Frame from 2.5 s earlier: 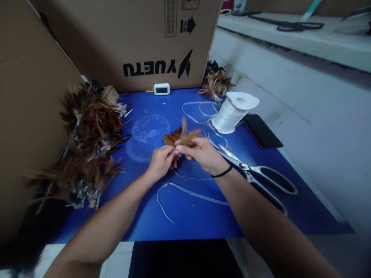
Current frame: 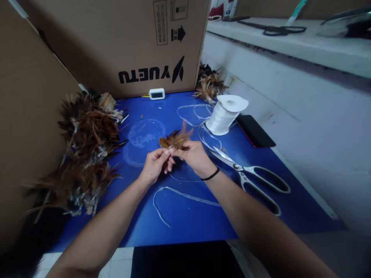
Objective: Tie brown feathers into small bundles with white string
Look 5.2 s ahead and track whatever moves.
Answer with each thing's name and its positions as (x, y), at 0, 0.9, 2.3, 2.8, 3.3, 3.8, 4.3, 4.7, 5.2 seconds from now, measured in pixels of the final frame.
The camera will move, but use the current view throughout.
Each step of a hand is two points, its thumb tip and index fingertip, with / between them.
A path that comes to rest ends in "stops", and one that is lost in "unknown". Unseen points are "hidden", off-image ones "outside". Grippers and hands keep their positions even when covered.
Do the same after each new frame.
small brown feather bundle: (180, 141) (153, 127) (152, 128) (153, 128) (158, 129) (169, 133) (175, 134) (175, 135) (172, 135)
bunch of loose brown feathers: (168, 142) (168, 142) (171, 143) (172, 139) (175, 144) (180, 146) (184, 148) (169, 142) (169, 142)
left hand: (171, 150)/(173, 160) (154, 141)/(155, 144) (153, 140)/(155, 144) (153, 141)/(156, 144) (158, 143)/(159, 146) (168, 146)/(167, 150) (172, 146)/(170, 149) (173, 146)/(171, 149) (170, 147)/(170, 151)
right hand: (170, 150)/(174, 152) (195, 143)/(191, 144) (186, 146)/(187, 148) (185, 147)/(186, 149) (187, 143)/(187, 146) (187, 144)/(186, 147) (187, 142)/(187, 145) (191, 136)/(193, 138) (183, 146)/(186, 142)

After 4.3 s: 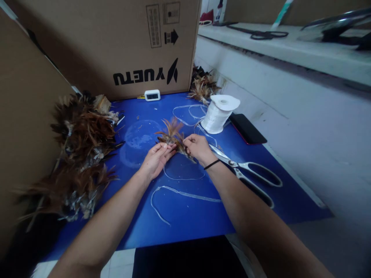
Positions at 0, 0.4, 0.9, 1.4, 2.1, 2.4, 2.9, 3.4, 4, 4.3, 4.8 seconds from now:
small brown feather bundle: (172, 134) (172, 134) (168, 134) (175, 137) (178, 138) (179, 138) (178, 138) (178, 136) (178, 138) (179, 137) (176, 135)
bunch of loose brown feathers: (180, 147) (166, 141) stops
left hand: (169, 145)/(167, 149) (170, 145)/(168, 149) (167, 146)/(167, 150) (171, 147)/(172, 151) (172, 149)/(173, 153) (172, 148)/(174, 153) (174, 149)/(175, 153) (172, 148)/(174, 152) (172, 149)/(175, 153) (173, 149)/(175, 153) (170, 148)/(172, 151)
right hand: (184, 141)/(184, 144) (187, 136)/(189, 137) (180, 144)/(183, 141) (178, 143)/(183, 141) (180, 143)/(185, 141) (179, 144)/(184, 142) (179, 144)/(184, 143) (180, 142)/(179, 140) (180, 142)/(183, 141) (180, 142)/(181, 142) (177, 149)/(177, 140)

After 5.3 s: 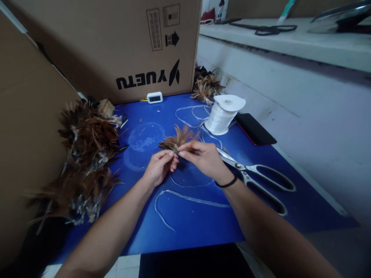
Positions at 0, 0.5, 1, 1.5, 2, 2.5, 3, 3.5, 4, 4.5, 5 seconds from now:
small brown feather bundle: (181, 139) (180, 139) (181, 139) (176, 139) (179, 140) (181, 142) (179, 141) (179, 140) (174, 140) (179, 150) (180, 147)
left hand: (174, 153)/(177, 157) (175, 153)/(179, 158) (177, 153)/(180, 159) (173, 151)/(174, 158) (172, 153)/(174, 158) (174, 154)/(176, 158) (173, 153)/(175, 158) (172, 152)/(175, 158) (168, 152)/(169, 161) (171, 160)/(170, 170) (169, 157)/(168, 164)
right hand: (181, 153)/(178, 150) (180, 151)/(179, 149) (180, 150)/(181, 150) (175, 156)/(179, 149) (189, 146)/(181, 141) (183, 151)/(181, 153) (182, 152)/(183, 158) (181, 153)/(182, 153) (173, 157)/(172, 151) (170, 163)/(172, 168) (174, 158)/(173, 155)

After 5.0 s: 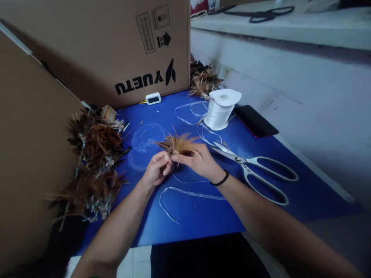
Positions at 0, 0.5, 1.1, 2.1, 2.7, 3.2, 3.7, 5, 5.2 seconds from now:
small brown feather bundle: (178, 146) (158, 132) (172, 140) (172, 141) (172, 141) (176, 146) (196, 167) (177, 146) (177, 142)
cut piece of white string: (184, 182) (173, 164) (176, 156) (176, 154) (176, 155) (175, 157) (183, 161) (196, 187) (194, 183)
left hand: (168, 156)/(168, 163) (158, 148)/(158, 151) (167, 151)/(168, 156) (169, 154)/(169, 157) (168, 153)/(169, 156) (170, 154)/(172, 161) (182, 169)/(185, 172) (170, 160)/(174, 158) (172, 164)/(176, 158)
right hand: (173, 157)/(172, 154) (171, 177)/(174, 175) (180, 155)/(181, 158) (180, 154)/(182, 157) (180, 156)/(182, 158) (182, 157)/(183, 161) (182, 154)/(183, 156) (172, 156)/(172, 156) (171, 154)/(175, 157)

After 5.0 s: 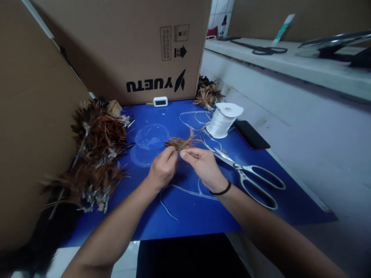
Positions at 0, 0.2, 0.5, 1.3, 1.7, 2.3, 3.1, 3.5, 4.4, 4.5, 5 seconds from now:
small brown feather bundle: (185, 144) (186, 140) (188, 141) (186, 143) (186, 146) (190, 149) (193, 156) (193, 157) (197, 162) (198, 163) (200, 167)
cut piece of white string: (199, 184) (197, 180) (203, 176) (204, 180) (207, 179) (211, 179) (193, 161) (194, 162) (190, 167) (190, 167) (186, 146)
left hand: (177, 157)/(180, 155) (177, 160)/(182, 156) (180, 157)/(182, 157) (182, 157)/(182, 156) (183, 162)/(186, 162) (184, 162)/(186, 162) (191, 166)/(183, 163) (191, 167)/(182, 163) (193, 172)/(188, 171) stops
right hand: (180, 152)/(179, 153) (180, 150)/(182, 154) (184, 150)/(187, 155) (183, 152)/(184, 157) (184, 158)/(189, 161) (188, 161)/(189, 162) (195, 163)/(191, 166) (195, 163)/(192, 166) (194, 163)/(188, 167) (193, 164)/(188, 166) (197, 147)/(190, 144)

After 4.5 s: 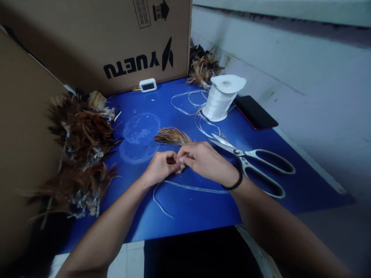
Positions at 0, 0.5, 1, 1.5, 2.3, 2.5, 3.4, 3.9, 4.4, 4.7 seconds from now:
small brown feather bundle: (191, 156) (193, 160) (191, 159) (190, 157) (187, 153) (187, 154) (177, 146) (179, 143) stops
cut piece of white string: (182, 161) (175, 139) (175, 144) (176, 143) (166, 142) (167, 142) (180, 138) (182, 136) stops
left hand: (186, 165)/(181, 165) (186, 165)/(181, 163) (183, 163)/(178, 159) (184, 162)/(177, 158) (177, 154)/(172, 153) (178, 155)/(172, 154) (178, 153)/(172, 149) (177, 153)/(176, 153) (178, 158)/(180, 157) (179, 156)/(175, 155)
right hand: (185, 158)/(179, 161) (185, 139)/(178, 136) (185, 159)/(181, 160) (183, 159)/(184, 161) (179, 155)/(179, 156) (179, 156)/(179, 158) (178, 147)/(178, 151) (179, 143)/(181, 147) stops

